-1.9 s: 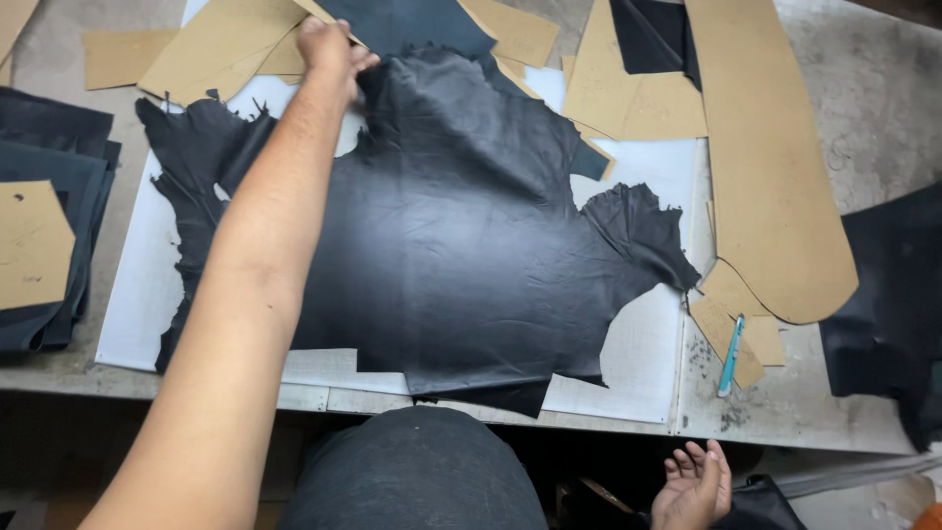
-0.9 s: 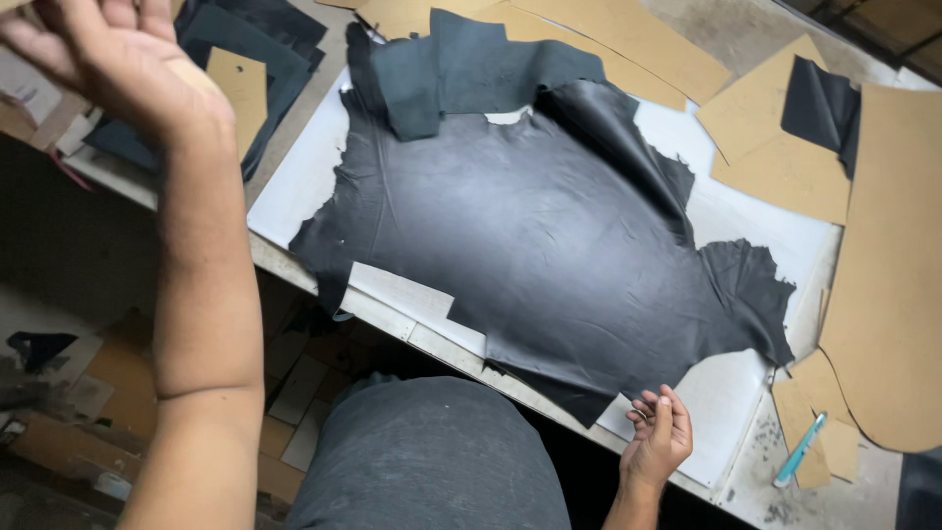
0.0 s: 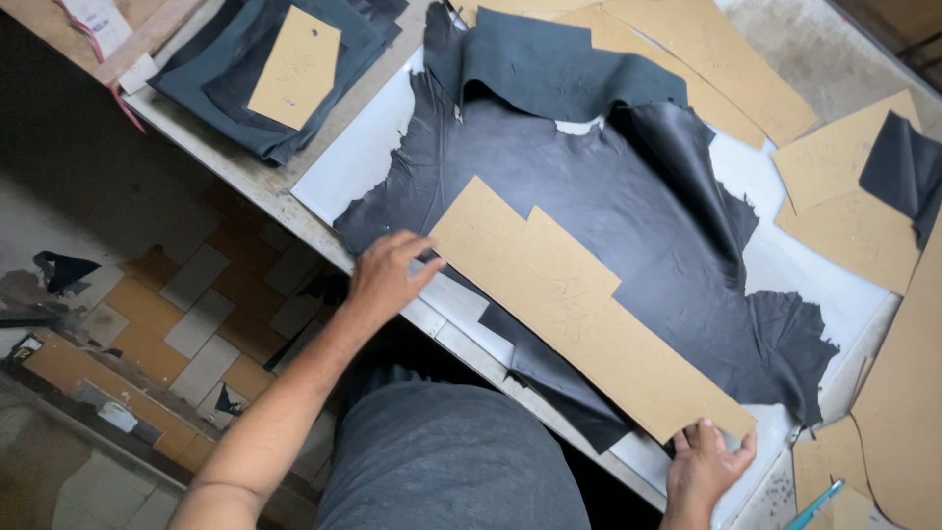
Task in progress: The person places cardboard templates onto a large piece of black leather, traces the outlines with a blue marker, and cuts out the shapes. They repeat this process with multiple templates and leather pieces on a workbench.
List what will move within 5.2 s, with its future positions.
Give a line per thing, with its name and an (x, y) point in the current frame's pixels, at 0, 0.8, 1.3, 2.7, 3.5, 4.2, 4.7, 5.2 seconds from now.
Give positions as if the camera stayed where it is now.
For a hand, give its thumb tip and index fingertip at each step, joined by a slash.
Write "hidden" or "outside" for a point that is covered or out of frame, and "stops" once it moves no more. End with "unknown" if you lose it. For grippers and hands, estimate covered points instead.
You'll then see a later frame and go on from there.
long notched cardboard template: (574, 312) (571, 318) (719, 268) (543, 300) (556, 303) (602, 332) (568, 316) (552, 310)
large black leather hide: (603, 228) (603, 228) (603, 228) (603, 228) (603, 228) (603, 228) (582, 222) (580, 221)
left hand: (441, 268)/(434, 252) (438, 258)/(431, 223) (649, 285)/(650, 280) (440, 262)/(432, 229) (452, 228)/(448, 201) (486, 322)/(499, 325) (382, 207)/(363, 205) (407, 211)/(402, 196)
right hand: (704, 424)/(745, 422) (731, 412)/(719, 404) (584, 425)/(611, 403) (662, 437)/(675, 428) (666, 440)/(680, 432) (676, 433)/(689, 430) (675, 434)/(686, 432) (669, 442)/(683, 434)

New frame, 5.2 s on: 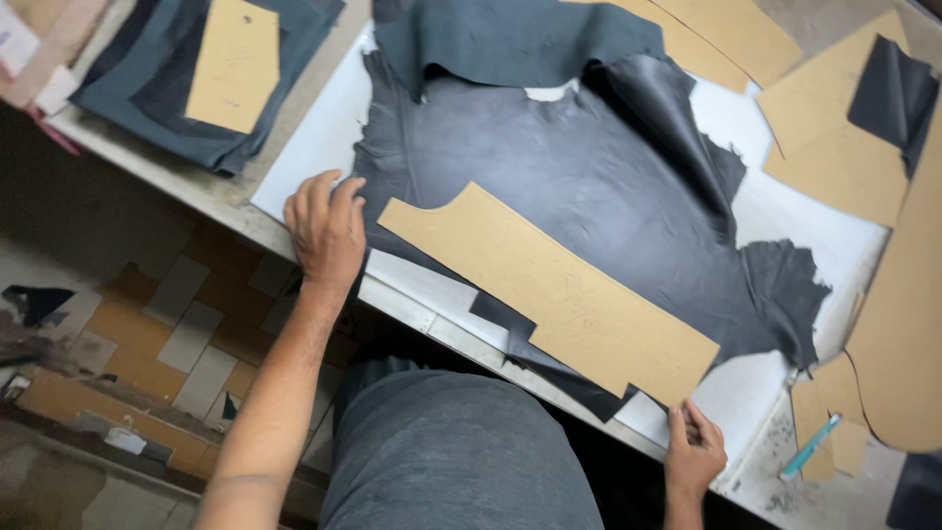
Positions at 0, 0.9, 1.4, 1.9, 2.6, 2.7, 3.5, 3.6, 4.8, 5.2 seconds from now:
long notched cardboard template: (548, 291) (518, 275) (518, 277) (541, 287) (529, 274) (531, 274) (538, 296) (540, 297) (502, 276) (503, 276)
large black leather hide: (567, 199) (584, 200) (595, 204) (566, 186) stops
left hand: (382, 210)/(374, 195) (670, 415)/(693, 391) (672, 423)/(696, 396) (542, 292)/(550, 264) (390, 227)/(359, 189) (393, 226)/(361, 189) (372, 220)/(362, 202) (373, 222)/(362, 205) (382, 270)/(340, 226) (389, 271)/(345, 227)
right hand: (675, 414)/(689, 405) (685, 409)/(683, 422) (698, 419)/(694, 426) (667, 418)/(685, 404) (668, 413)/(674, 405) (668, 413)/(673, 405) (672, 422)/(677, 415) (674, 423)/(678, 416) (713, 427)/(719, 414) (795, 447)/(818, 443)

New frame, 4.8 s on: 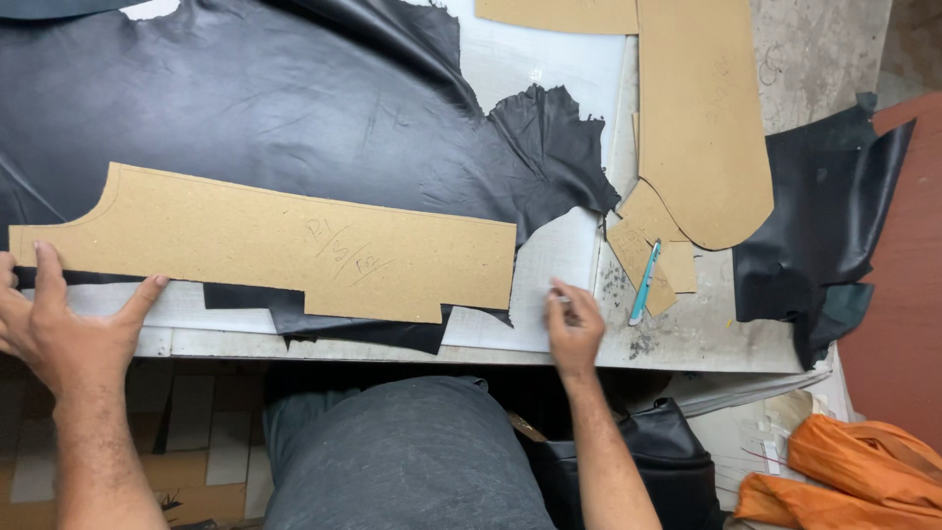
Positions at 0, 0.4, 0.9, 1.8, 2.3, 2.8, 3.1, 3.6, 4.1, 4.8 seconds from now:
long notched cardboard template: (287, 243) (281, 244) (280, 245) (268, 250) (298, 238) stops
blue pen-style cutter: (643, 283) (639, 280) (622, 282) (498, 298) (164, 254) outside outside hidden hidden hidden
left hand: (147, 296)/(50, 272) (149, 295)/(46, 271) (150, 293)/(39, 264) (145, 295)/(15, 263) (69, 326)/(20, 300) (181, 293)/(88, 272) (183, 289)/(89, 270) (188, 288)/(55, 265) (182, 287)/(36, 264) (231, 273)/(115, 200)
right hand: (556, 296)/(556, 282) (640, 277)/(657, 264) (619, 278)/(627, 265) (497, 300)/(506, 285) (230, 233)/(210, 210) outside (9, 259)/outside (42, 244)/(15, 241) (120, 172)/(74, 193) (155, 172)/(137, 163)

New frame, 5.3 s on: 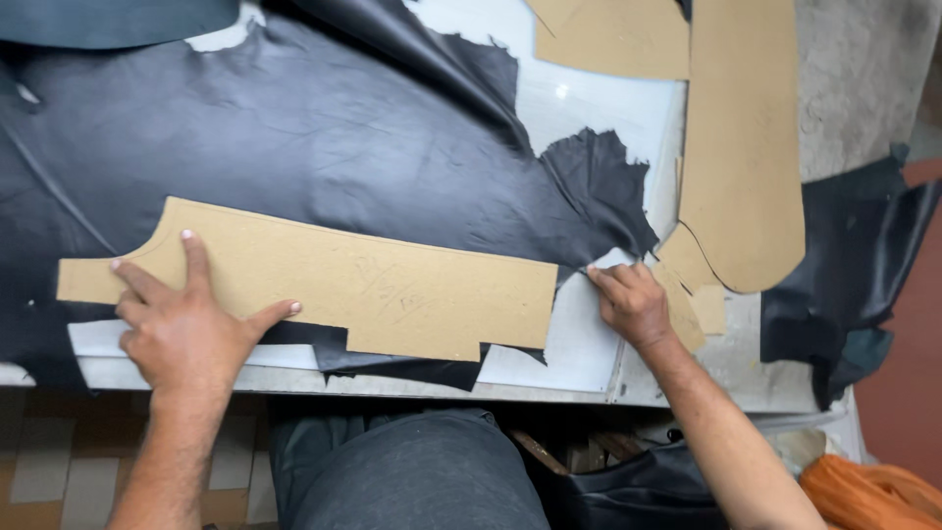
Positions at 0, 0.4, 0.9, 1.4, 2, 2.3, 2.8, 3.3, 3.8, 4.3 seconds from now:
blue pen-style cutter: hidden (584, 283) (572, 354) (579, 348) (574, 343) (572, 341) (503, 351) (508, 349) hidden hidden
left hand: (292, 311)/(187, 237) (522, 321)/(528, 263) (539, 327)/(565, 260) (477, 328)/(490, 252) (466, 345)/(468, 257) (465, 345)/(471, 259) (467, 344)/(467, 257) (471, 338)/(473, 254) (366, 282)/(407, 230) (363, 276)/(409, 227)
right hand: (599, 279)/(585, 266) (580, 288)/(586, 272) (568, 340)/(572, 329) (578, 342)/(572, 332) (512, 336)/(505, 329) (576, 350)/(569, 341) (495, 349)/(500, 331) (511, 364)/(508, 349) (402, 350)/(390, 330) (435, 347)/(412, 327)

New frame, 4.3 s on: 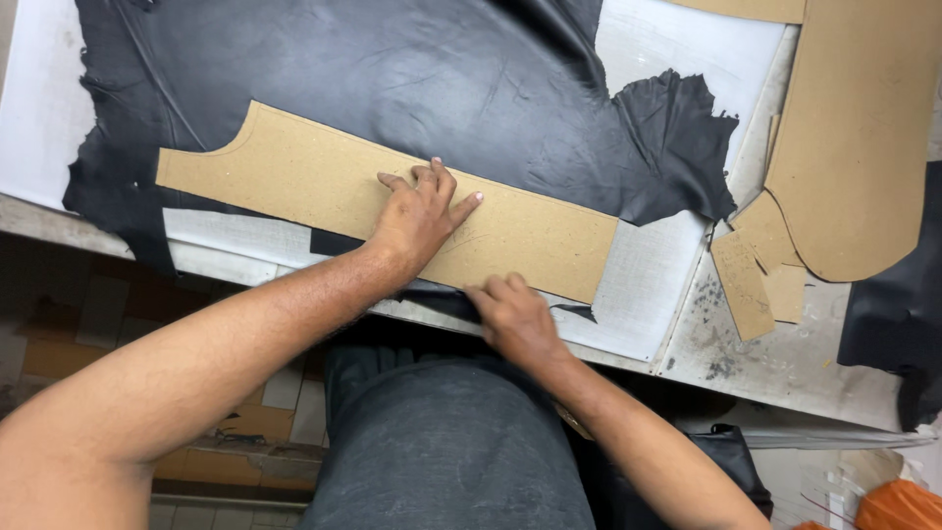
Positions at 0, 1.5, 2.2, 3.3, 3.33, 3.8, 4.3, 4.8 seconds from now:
long notched cardboard template: (386, 199) (386, 199) (386, 199) (386, 199) (413, 190) (365, 138) outside outside
blue pen-style cutter: hidden hidden hidden (496, 325) (501, 324) (460, 302) (527, 285) (598, 267)
black notched leather panel: hidden hidden hidden hidden hidden (358, 219) (358, 219) (323, 175)
left hand: (430, 231)/(480, 185) (284, 146)/(343, 165) (236, 146)/(333, 160) (215, 187)/(202, 111) (218, 192)/(202, 115) (20, 87)/(1, 70) outside (207, 207)/(208, 153)
right hand: (493, 310)/(472, 287) (190, 201)/(181, 186) (424, 247)/(407, 228) (451, 306)/(452, 293) (458, 304)/(458, 290) (399, 282)/(416, 287) (417, 330)/(425, 330) (543, 245)/(572, 248)

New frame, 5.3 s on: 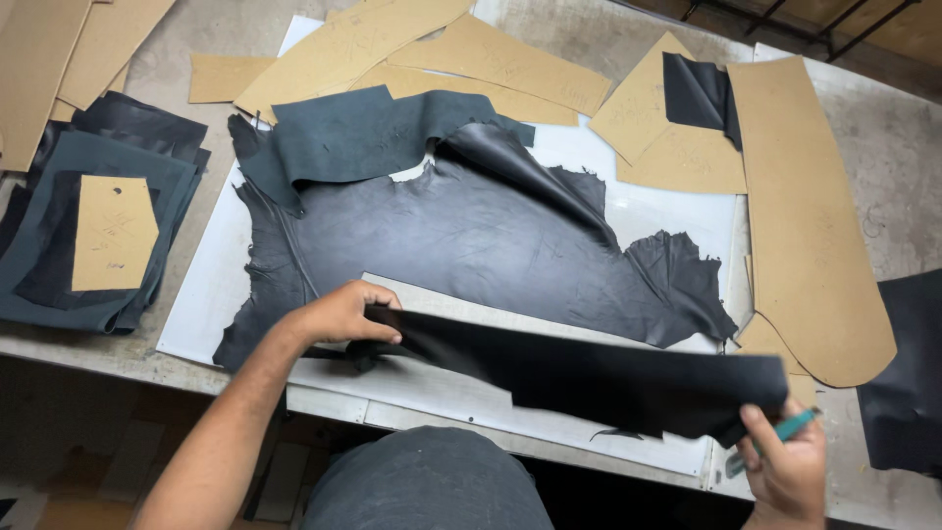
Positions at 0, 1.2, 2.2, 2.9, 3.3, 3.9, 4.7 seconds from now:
blue pen-style cutter: (776, 439) (748, 376) stops
black notched leather panel: (567, 375) (560, 285) (560, 285) (560, 285) (560, 285) (548, 313) (566, 317)
leather panel with dark green back: (368, 135) (368, 135) (510, 299) (534, 332) (538, 334) (525, 304) (533, 299)
left hand: (400, 333)/(405, 314) (294, 215)/(292, 188) (594, 360)/(612, 297) (413, 330)/(409, 303) (405, 288)/(403, 276) (402, 255)/(385, 253) (487, 281)/(469, 273)
right hand: (739, 407)/(747, 385) (659, 390)/(672, 373) (697, 378)/(665, 350) (675, 375)/(691, 361) (691, 378)/(698, 367) (668, 352)/(687, 342) (685, 356)/(701, 344)

